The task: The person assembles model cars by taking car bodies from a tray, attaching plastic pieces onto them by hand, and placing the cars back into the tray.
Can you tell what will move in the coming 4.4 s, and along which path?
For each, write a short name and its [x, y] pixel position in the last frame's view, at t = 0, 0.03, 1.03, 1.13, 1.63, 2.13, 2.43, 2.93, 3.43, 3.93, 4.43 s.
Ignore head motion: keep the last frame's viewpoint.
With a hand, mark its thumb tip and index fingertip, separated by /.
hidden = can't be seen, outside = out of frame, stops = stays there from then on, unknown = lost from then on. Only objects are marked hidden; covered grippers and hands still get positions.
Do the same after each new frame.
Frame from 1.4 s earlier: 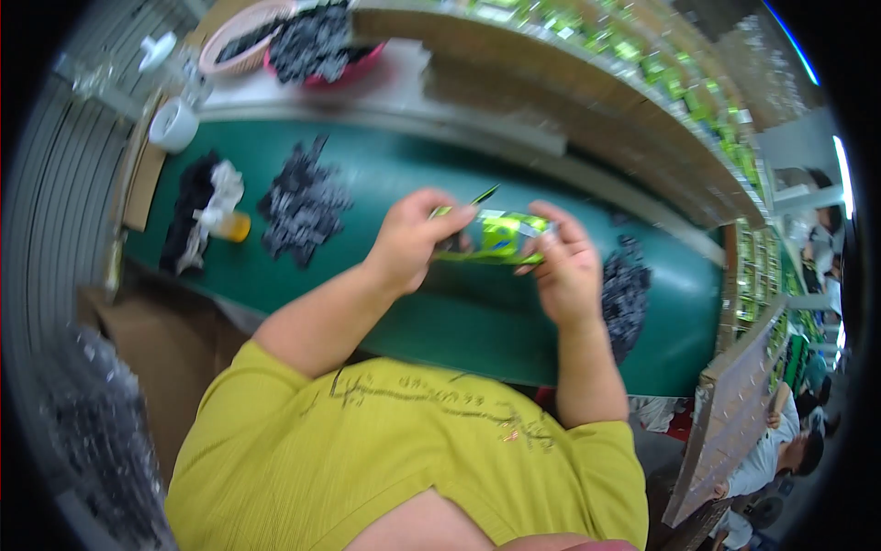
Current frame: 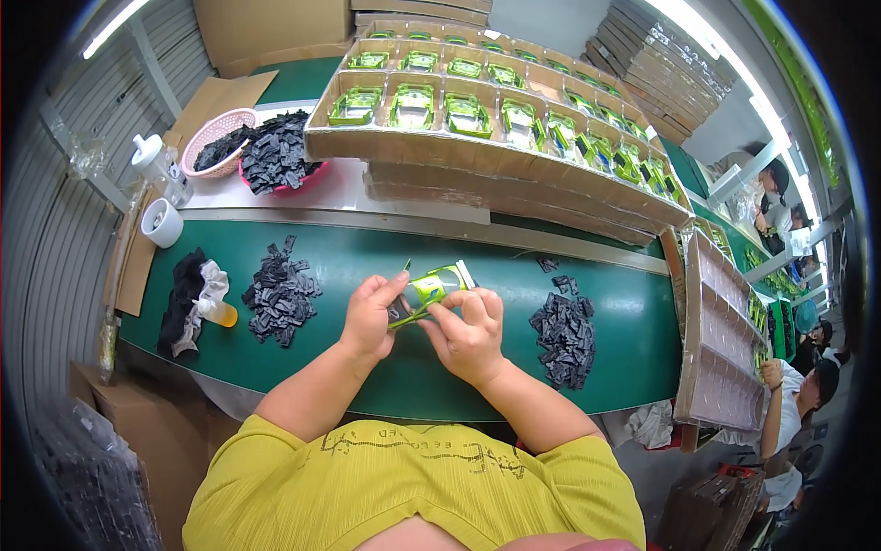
right hand: [428, 322]/[434, 314] [426, 322]/[432, 314] [424, 331]/[430, 327] [421, 334]/[426, 330] [420, 334]/[423, 326] [426, 329]/[432, 326] [423, 337]/[433, 335] [424, 339]/[433, 339] [430, 326]/[437, 320] [432, 335]/[437, 331] [425, 330]/[432, 326]

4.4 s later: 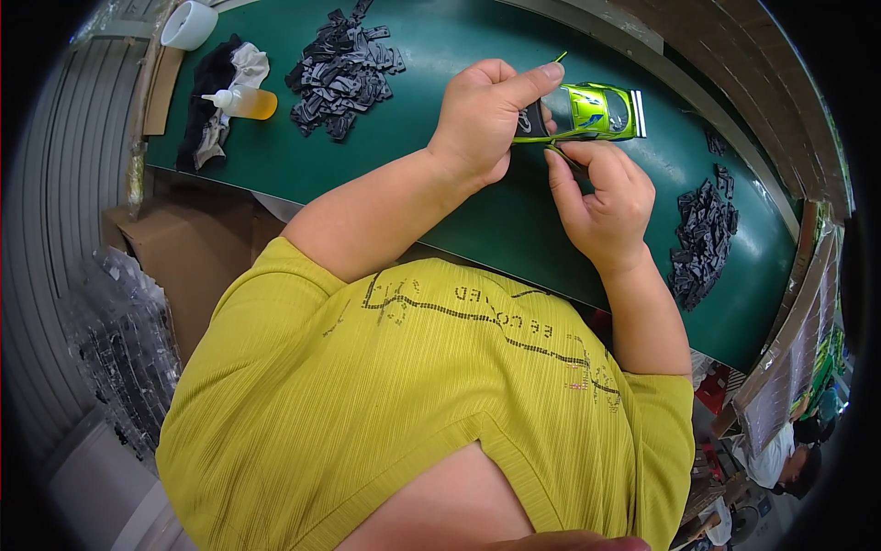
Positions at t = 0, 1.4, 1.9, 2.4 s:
green model car body: [580, 113] [550, 141] hidden hidden
left hand: [553, 68]/[523, 87] [543, 74]/[525, 102] [506, 61]/[516, 46] [520, 75]/[531, 82]
right hand: [553, 155]/[566, 152] [571, 179]/[613, 108] unknown

